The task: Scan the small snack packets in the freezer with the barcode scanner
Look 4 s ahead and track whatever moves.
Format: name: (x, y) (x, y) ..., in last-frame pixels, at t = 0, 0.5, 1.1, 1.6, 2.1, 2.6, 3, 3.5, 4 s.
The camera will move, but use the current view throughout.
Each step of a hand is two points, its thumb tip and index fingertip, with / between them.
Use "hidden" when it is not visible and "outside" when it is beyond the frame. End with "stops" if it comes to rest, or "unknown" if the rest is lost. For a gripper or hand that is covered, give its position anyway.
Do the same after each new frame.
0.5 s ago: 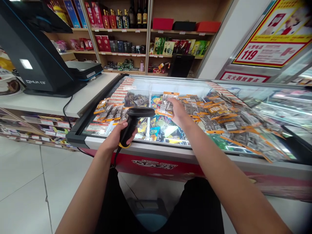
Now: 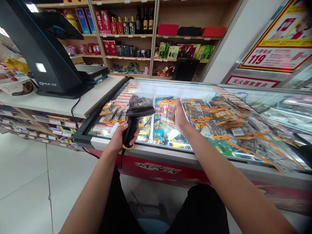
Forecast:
orange-edged snack packet: hidden (161, 112) (143, 118) (140, 114) hidden hidden hidden hidden hidden
orange-edged snack packet: hidden hidden hidden hidden hidden (176, 105) (171, 108) (169, 111) (147, 115)
left hand: (130, 123)/(139, 123) (127, 121)/(135, 121) (128, 121)/(136, 120) (129, 121)/(135, 122) (129, 122)/(136, 122) (130, 122)/(136, 124) (135, 125)/(136, 131) (132, 123)/(136, 127) (130, 121)/(134, 124)

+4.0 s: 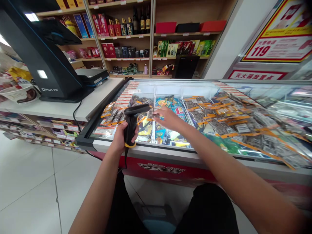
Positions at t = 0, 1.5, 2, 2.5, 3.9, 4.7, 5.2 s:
black barcode scanner: (132, 119) (135, 121) (139, 125) (133, 121) (117, 118) (141, 124) (133, 119)
orange-edged snack packet: hidden (182, 98) (175, 106) (169, 113) hidden hidden hidden
orange-edged snack packet: hidden hidden hidden hidden (183, 105) (178, 101) (178, 106)
left hand: (130, 122)/(135, 125) (133, 124)/(136, 127) (136, 127)/(139, 132) (130, 124)/(135, 126) (115, 122)/(121, 124) (139, 128)/(142, 131) (129, 124)/(137, 125)
right hand: (154, 118)/(152, 115) (174, 99)/(183, 93) unknown

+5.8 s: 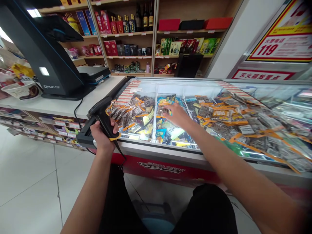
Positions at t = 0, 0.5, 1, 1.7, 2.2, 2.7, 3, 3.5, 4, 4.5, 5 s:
black barcode scanner: (103, 115) (109, 115) (111, 115) (137, 122) (135, 120) (130, 119) (129, 118) (125, 117) (127, 117) (133, 120) (139, 123)
orange-edged snack packet: hidden hidden hidden (179, 100) (174, 105) (171, 108) (168, 112) hidden hidden hidden hidden
orange-edged snack packet: hidden hidden hidden hidden hidden hidden hidden hidden hidden (177, 101) (171, 103)
left hand: (100, 118)/(108, 121) (107, 120)/(115, 120) (108, 121)/(117, 118) (133, 127)/(139, 127) (132, 124)/(139, 125) (127, 123)/(135, 124) (127, 124)/(134, 125) (121, 123)/(132, 119) (124, 122)/(134, 120) (130, 125)/(140, 121) (135, 125)/(143, 126)
right hand: (163, 113)/(162, 108) (153, 117)/(150, 113) (180, 104)/(184, 101) (179, 90)/(175, 93) unknown

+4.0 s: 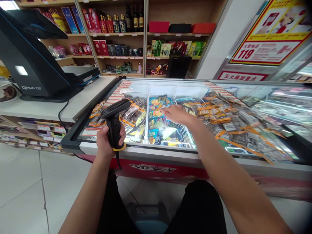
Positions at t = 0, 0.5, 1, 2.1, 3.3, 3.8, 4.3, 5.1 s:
black barcode scanner: (114, 119) (121, 122) (127, 125) (124, 123) (128, 125) (131, 126) (124, 123) (126, 124)
orange-edged snack packet: hidden (167, 101) (161, 103) hidden hidden hidden hidden hidden
orange-edged snack packet: hidden hidden hidden hidden (162, 106) (164, 105) (153, 115) hidden
left hand: (110, 125)/(122, 121) (116, 127)/(129, 123) (123, 127)/(132, 128) (119, 127)/(128, 127) (123, 128)/(131, 130) (126, 128)/(131, 131) (121, 126)/(128, 128) (122, 127)/(129, 127)
right hand: (163, 113)/(159, 111) (162, 98)/(163, 96) (166, 95)/(153, 97) (168, 106)/(169, 106) (158, 106)/(163, 99) (161, 104)/(166, 99) (152, 118)/(156, 120) (174, 107)/(178, 107)

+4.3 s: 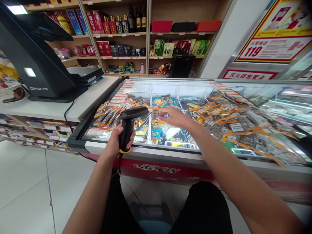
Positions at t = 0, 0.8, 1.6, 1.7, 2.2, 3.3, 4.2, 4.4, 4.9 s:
black barcode scanner: (129, 123) (130, 124) (129, 124) (129, 124) (129, 124) (131, 124) (136, 127) (137, 127) (124, 123)
orange-edged snack packet: hidden (185, 106) (162, 108) (161, 108) (161, 115) (149, 123) hidden hidden hidden
orange-edged snack packet: hidden hidden hidden hidden hidden (204, 123) (166, 105) (166, 104) (162, 109)
left hand: (125, 126)/(132, 128) (126, 127)/(133, 127) (125, 128)/(133, 128) (125, 128)/(135, 126) (125, 128)/(133, 126) (127, 128)/(134, 129) (130, 129)/(135, 134) (131, 129)/(134, 135) (121, 124)/(131, 125)
right hand: (156, 118)/(159, 120) (178, 107)/(182, 107) (168, 97)/(154, 103) (167, 97)/(154, 104) (164, 108)/(170, 104) (200, 131)/(201, 121) (166, 103)/(165, 102) (166, 103)/(166, 102) (162, 104)/(163, 103)

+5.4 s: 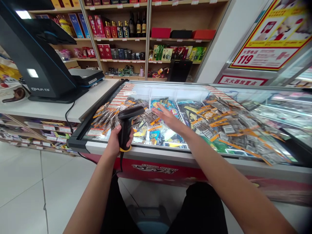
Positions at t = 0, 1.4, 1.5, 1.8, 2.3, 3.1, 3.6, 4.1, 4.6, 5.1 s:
orange-edged snack packet: hidden hidden hidden hidden hidden (173, 107) (164, 111) (162, 113) hidden hidden
right hand: (154, 109)/(150, 106) (158, 116)/(163, 105) (159, 117)/(163, 105) (160, 113)/(163, 106) (164, 106)/(165, 102) (175, 103)/(173, 103) (167, 109)/(164, 104) (165, 110)/(162, 111) (164, 113)/(163, 108) (199, 116)/(205, 111)

